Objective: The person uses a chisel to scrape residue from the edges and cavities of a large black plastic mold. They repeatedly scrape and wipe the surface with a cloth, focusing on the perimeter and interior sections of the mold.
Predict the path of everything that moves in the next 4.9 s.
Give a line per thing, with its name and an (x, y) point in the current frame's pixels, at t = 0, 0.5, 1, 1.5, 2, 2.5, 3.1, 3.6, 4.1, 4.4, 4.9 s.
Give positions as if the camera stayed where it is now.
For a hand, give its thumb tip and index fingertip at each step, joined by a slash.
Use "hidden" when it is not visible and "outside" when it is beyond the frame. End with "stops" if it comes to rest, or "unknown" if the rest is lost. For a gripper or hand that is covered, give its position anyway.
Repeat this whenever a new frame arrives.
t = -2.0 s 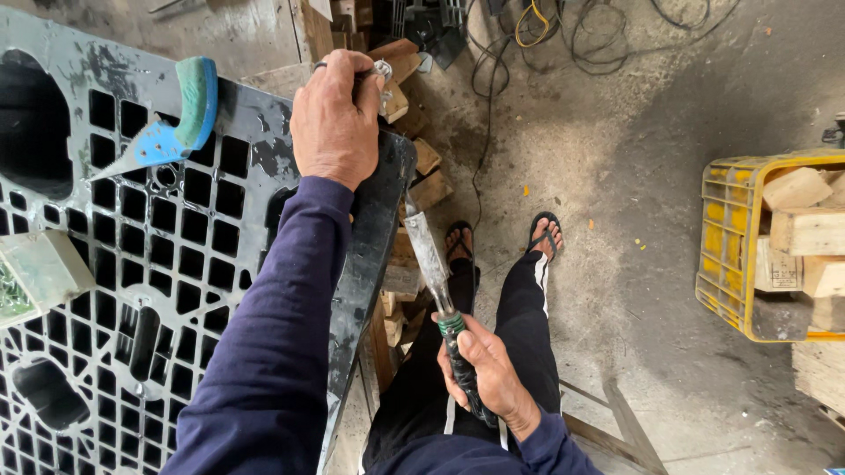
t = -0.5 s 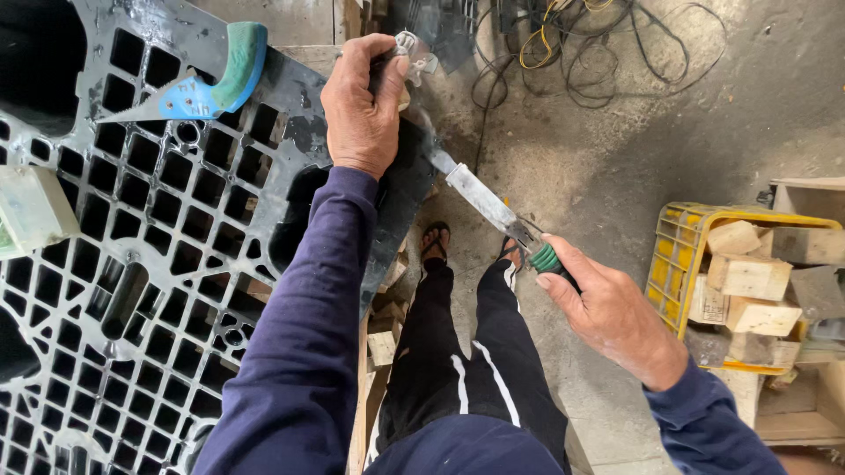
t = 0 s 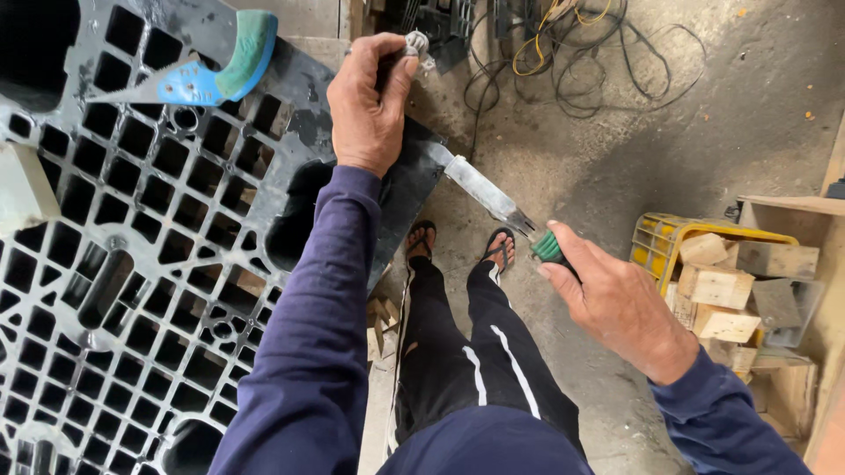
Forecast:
green-handled soldering iron with flat tip: (518, 222) (522, 215) (528, 215) (530, 202) (529, 202) (572, 156) (557, 175) (547, 183) (549, 178) (554, 189) (582, 157)
small gray cloth rag: (419, 50) (400, 57) (374, 167) (374, 168) (376, 172) (366, 165) (358, 172) (357, 168) (358, 168) (360, 168) (393, 157)
left hand: (410, 59)/(399, 44) (393, 71)/(378, 52) (373, 178)/(361, 162) (372, 175)/(361, 160) (378, 180)/(365, 161) (368, 175)/(352, 163) (361, 178)/(346, 171) (361, 173)/(347, 166) (365, 179)/(351, 170) (365, 175)/(349, 166) (400, 172)/(388, 153)
right hand: (546, 272)/(555, 224) (553, 264)/(560, 213) (566, 260)/(563, 216) (565, 244)/(565, 196) (565, 243)/(563, 194) (626, 193)/(608, 151) (613, 199)/(583, 154) (600, 215)/(578, 164) (605, 208)/(581, 159) (605, 216)/(582, 169) (635, 198)/(610, 164)

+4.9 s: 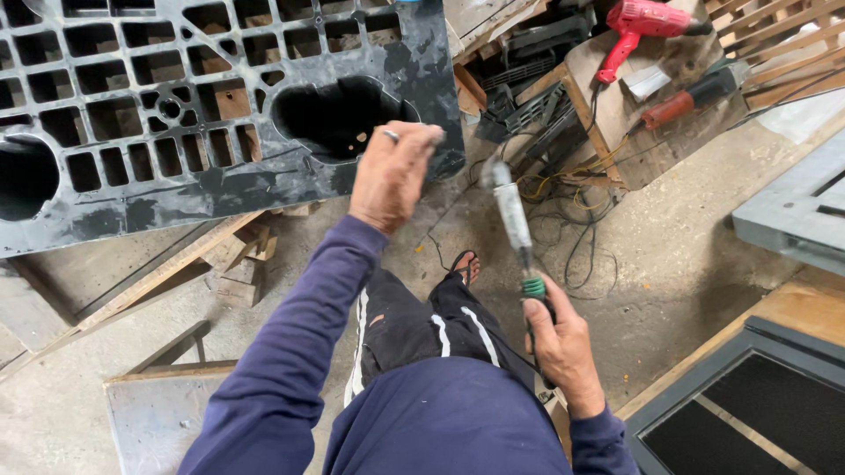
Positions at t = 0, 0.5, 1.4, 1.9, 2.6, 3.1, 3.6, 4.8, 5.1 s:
green-handled soldering iron with flat tip: (523, 255) (530, 263) (534, 274) (522, 249) (498, 251) (509, 262) (610, 187) (646, 16) (670, 51)
small gray cloth rag: (434, 136) (417, 134) (418, 172) hidden hidden hidden (526, 69) outside outside
black plastic strip: hidden hidden hidden hidden hidden outside outside outside (567, 53)
left hand: (428, 149)/(435, 130) (444, 172)/(450, 167) (382, 203)/(393, 190) (369, 131)/(360, 134) (367, 134)/(359, 138) (358, 125)/(347, 130) (500, 18)/(513, 27) outside (574, 81)/(575, 84)
right hand: (528, 303)/(532, 274) (534, 311)/(535, 287) (528, 331)/(538, 297) (545, 290)/(549, 249) (514, 300)/(515, 260) (529, 315)/(523, 276) (611, 241)/(609, 207) (643, 72)/(640, 56) (680, 103)/(665, 98)

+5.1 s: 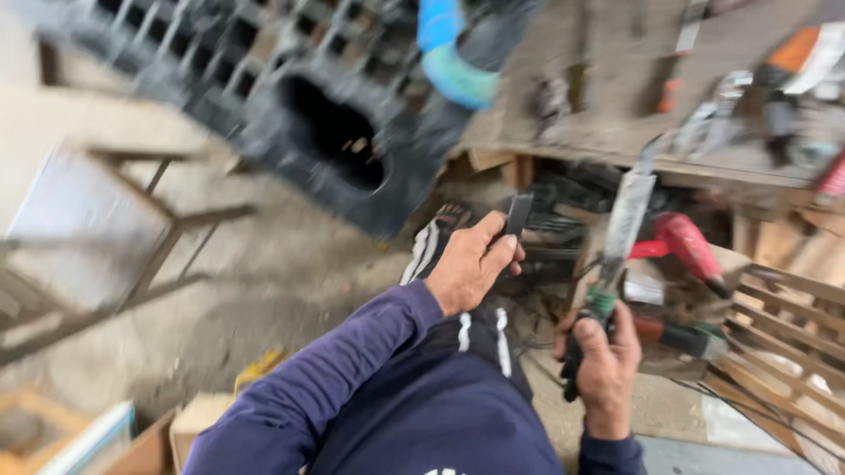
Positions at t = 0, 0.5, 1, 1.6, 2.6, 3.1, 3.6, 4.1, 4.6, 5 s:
green-handled soldering iron with flat tip: (611, 270) (470, 287) (418, 325) (409, 320) (397, 322) (411, 321) (409, 323) (422, 314) (409, 316) (428, 312)
black plastic strip: (516, 219) (348, 282) (335, 258) (336, 255) (336, 253) (342, 258) (344, 259) (350, 255) stops
left hand: (506, 245)/(510, 246) (341, 296)/(352, 287) (332, 265)/(342, 266) (332, 261)/(342, 262) (333, 260)/(341, 261) (337, 261)/(344, 262) (342, 270)/(350, 268) stops
right hand: (584, 320)/(585, 303) (482, 340)/(485, 297) (434, 378)/(445, 330) (419, 370)/(433, 322) (402, 377)/(421, 334) (425, 369)/(434, 322) (424, 371)/(432, 321) (437, 369)/(448, 324) (422, 367)/(431, 320) (436, 366)/(449, 319)

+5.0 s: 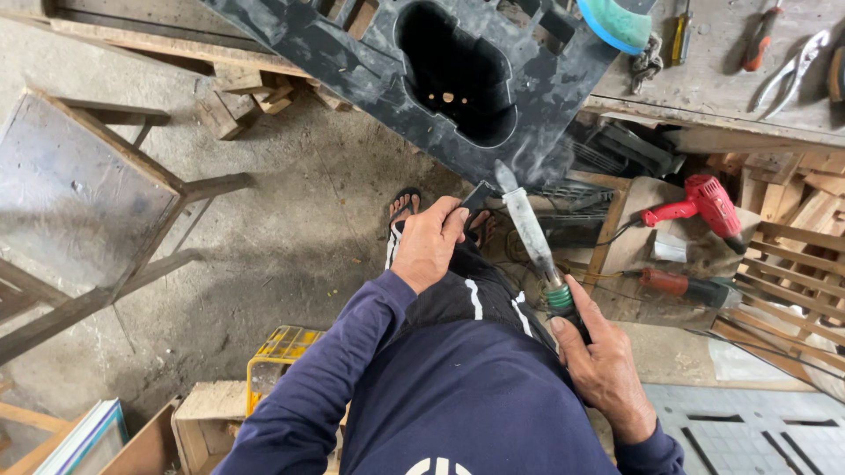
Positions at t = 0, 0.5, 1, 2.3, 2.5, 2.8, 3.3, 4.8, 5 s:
green-handled soldering iron with flat tip: (547, 269) (530, 275) (529, 270) (536, 274) (537, 275) (533, 268) (534, 276) stops
right hand: (557, 323)/(568, 278) (541, 327)/(557, 282) (540, 327)/(556, 280) (552, 328)/(564, 280) (550, 324)/(564, 275) (547, 320)/(563, 271) (549, 329)/(564, 283) stops

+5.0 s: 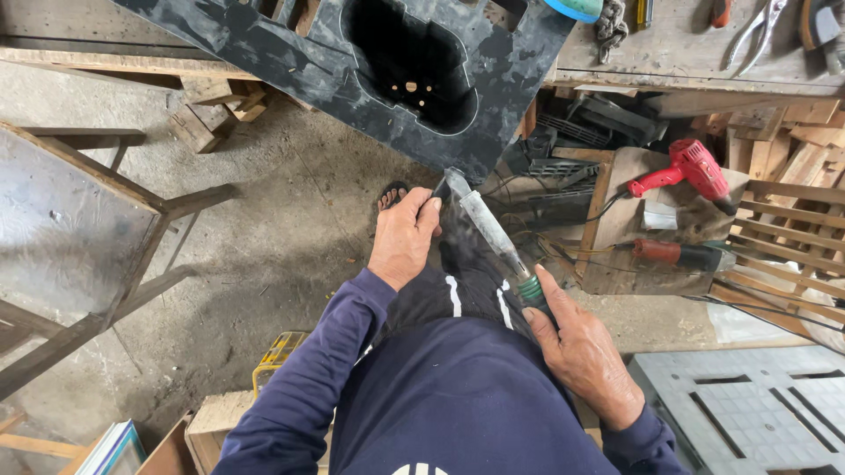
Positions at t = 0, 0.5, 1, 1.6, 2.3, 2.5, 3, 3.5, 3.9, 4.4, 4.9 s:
green-handled soldering iron with flat tip: (514, 263) (512, 264) (500, 272) (483, 285) (493, 275) (496, 272) (490, 279) (496, 274) (503, 273) (520, 264) (532, 251)
black plastic strip: (440, 190) (441, 192) (432, 202) (432, 204) (438, 202) (441, 201) (435, 208) (439, 203) (443, 199) stops
left hand: (436, 202)/(438, 205) (434, 201)/(444, 213) (431, 193)/(448, 209) (425, 200)/(442, 214) (432, 201)/(445, 217) (431, 199)/(445, 215) (432, 196)/(446, 212) (433, 200)/(445, 214) (433, 200)/(447, 213) stops
right hand: (531, 313)/(542, 264) (524, 316)/(539, 271) (502, 320)/(520, 279) (483, 337)/(505, 295) (497, 329)/(514, 288) (499, 327)/(518, 287) (497, 329)/(513, 285) (500, 326)/(520, 283) (510, 322)/(527, 280) (535, 317)/(547, 267) (558, 303)/(560, 257)

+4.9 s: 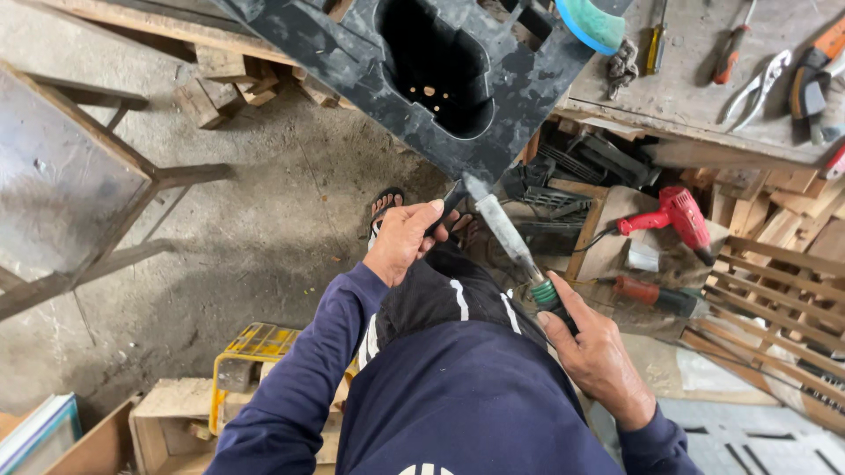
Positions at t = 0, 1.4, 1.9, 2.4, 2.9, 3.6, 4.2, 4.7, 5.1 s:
green-handled soldering iron with flat tip: (526, 264) (532, 266) (530, 259) (541, 248) (554, 230) (553, 222) (535, 251) (520, 264) (503, 274)
right hand: (544, 317)/(552, 274) (550, 319)/(562, 272) (551, 314)/(562, 264) (573, 301)/(577, 250) (596, 280)/(588, 226) (591, 268)/(582, 215) (564, 306)/(569, 254) (535, 321)/(551, 272) (507, 329)/(531, 286)

